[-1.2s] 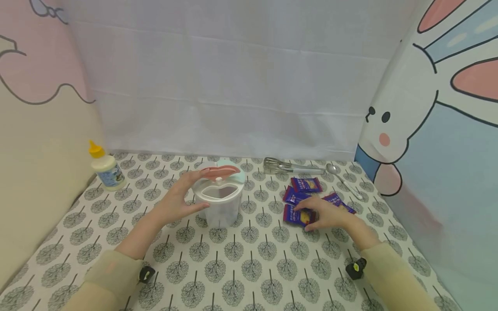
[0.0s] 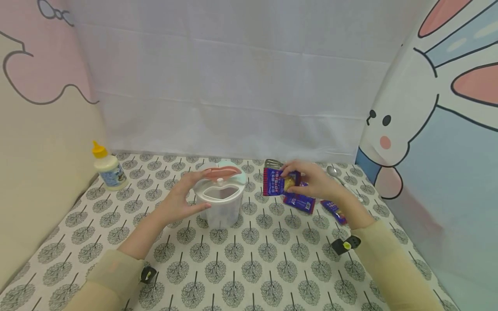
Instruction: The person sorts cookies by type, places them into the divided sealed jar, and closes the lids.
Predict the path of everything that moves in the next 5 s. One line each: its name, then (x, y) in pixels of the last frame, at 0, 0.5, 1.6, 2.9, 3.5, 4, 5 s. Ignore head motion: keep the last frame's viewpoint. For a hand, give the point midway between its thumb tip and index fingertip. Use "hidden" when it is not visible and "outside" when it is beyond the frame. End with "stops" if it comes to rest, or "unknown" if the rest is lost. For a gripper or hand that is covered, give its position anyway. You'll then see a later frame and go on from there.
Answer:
purple cookie packet: (282, 181) (251, 173) (226, 184) (224, 184) (223, 184) (222, 183) (223, 214)
right hand: (283, 185) (255, 171) (229, 179) (229, 188) (225, 192) (226, 185) (229, 198)

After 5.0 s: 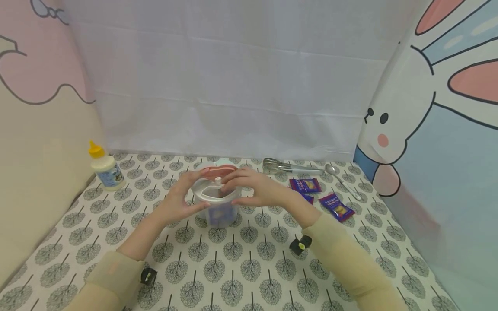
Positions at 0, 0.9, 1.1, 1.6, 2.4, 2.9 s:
purple cookie packet: (303, 198) (298, 199) (297, 198) (294, 198) (270, 170) (242, 168)
right hand: (228, 197) (302, 199) (301, 200) (299, 200) (280, 168) (246, 163)

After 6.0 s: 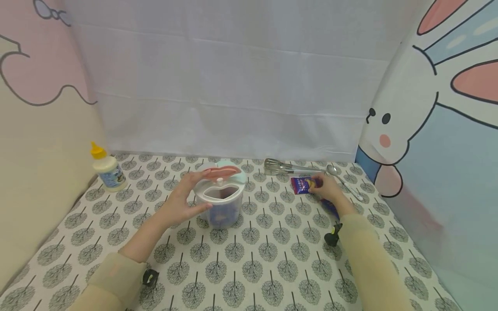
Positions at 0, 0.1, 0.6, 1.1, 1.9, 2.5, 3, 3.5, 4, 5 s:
purple cookie packet: (307, 185) (306, 185) (306, 184) (296, 172) (248, 171) (224, 177) (225, 184) (222, 200) stops
right hand: (310, 184) (310, 183) (305, 174) (293, 164) (247, 165) (223, 171) (222, 182) (219, 201) (238, 193) (333, 189)

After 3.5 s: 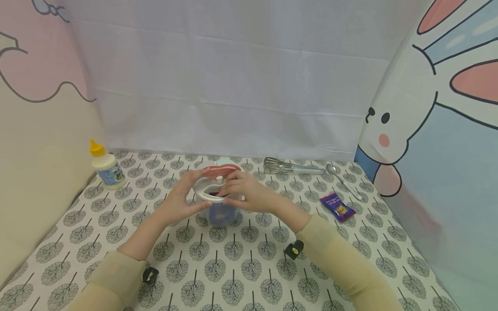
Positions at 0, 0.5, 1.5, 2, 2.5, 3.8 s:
purple cookie packet: (338, 206) (338, 206) (338, 206) (337, 206) (336, 203) (284, 153)
right hand: (219, 199) (237, 191) (332, 188) (331, 198) (330, 195) (288, 149)

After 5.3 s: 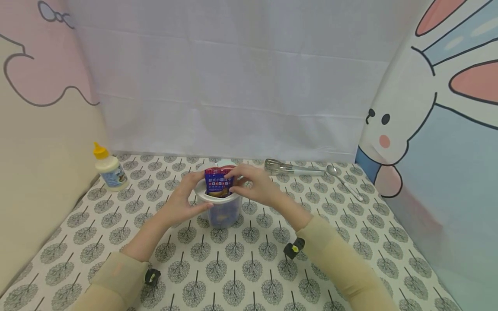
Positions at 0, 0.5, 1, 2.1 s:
purple cookie packet: (219, 184) (220, 195) (220, 195) hidden
pink hinged jar lid: (225, 169) (225, 169) (225, 169) (221, 186)
right hand: (227, 184) (227, 196) (225, 195) (233, 188)

